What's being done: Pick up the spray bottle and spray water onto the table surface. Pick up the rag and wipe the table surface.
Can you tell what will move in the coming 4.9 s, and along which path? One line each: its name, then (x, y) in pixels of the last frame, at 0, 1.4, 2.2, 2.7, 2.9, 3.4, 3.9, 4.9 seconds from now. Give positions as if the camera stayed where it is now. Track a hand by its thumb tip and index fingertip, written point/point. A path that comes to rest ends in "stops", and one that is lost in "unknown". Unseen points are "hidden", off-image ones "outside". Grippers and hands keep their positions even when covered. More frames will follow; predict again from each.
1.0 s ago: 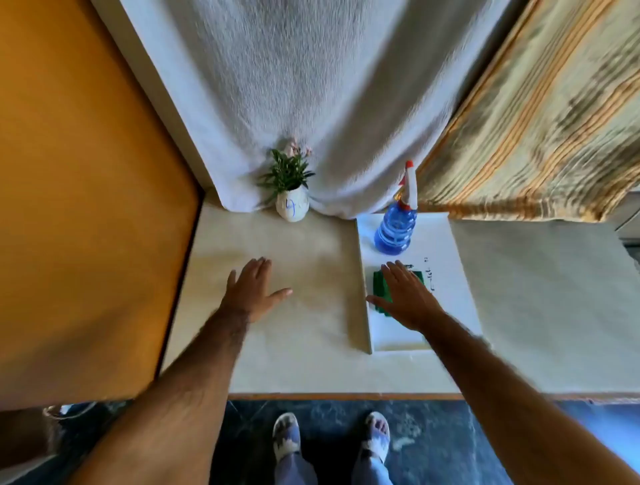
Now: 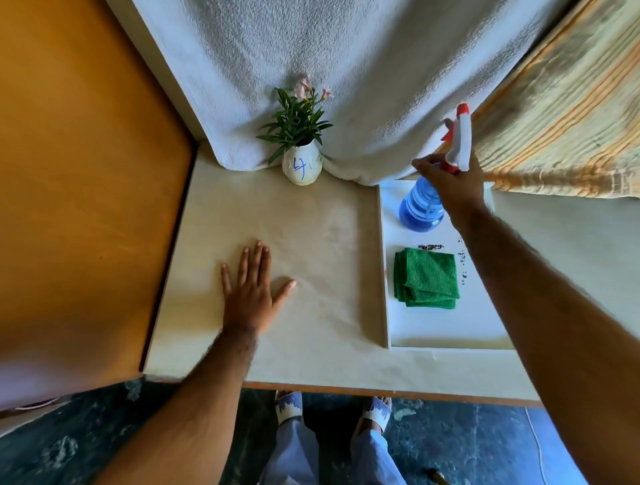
blue spray bottle: (431, 192) (335, 241) (434, 181) (433, 193) (438, 190) stops
green rag: (426, 277) (426, 277) (426, 277) (426, 277) (426, 277) (422, 274) (304, 225) (283, 199)
right hand: (415, 164)/(436, 146) (299, 203)/(310, 206) (440, 149)/(446, 128) (417, 157)/(440, 152) (429, 214)/(465, 196) (436, 293)/(419, 255) (312, 236)/(294, 224) (305, 204)/(273, 199)

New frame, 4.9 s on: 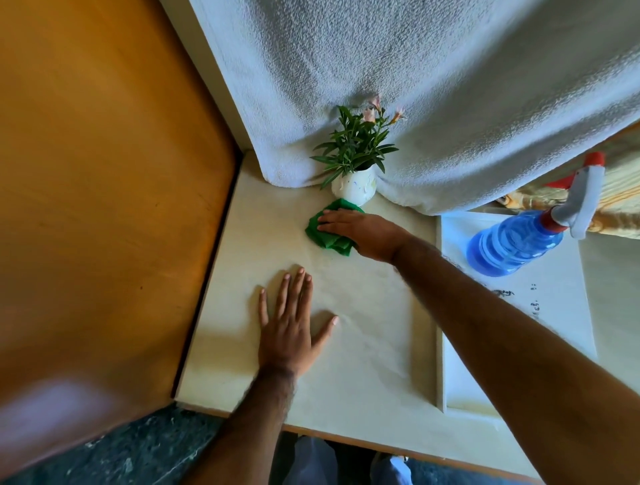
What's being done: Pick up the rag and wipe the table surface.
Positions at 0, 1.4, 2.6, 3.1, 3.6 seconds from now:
green rag: (334, 227) (356, 213) (342, 226) (333, 247) (495, 321)
right hand: (355, 231)/(321, 224) (366, 217)/(344, 212) (360, 232)/(333, 224) (356, 245)/(326, 227) (488, 322)/(478, 288)

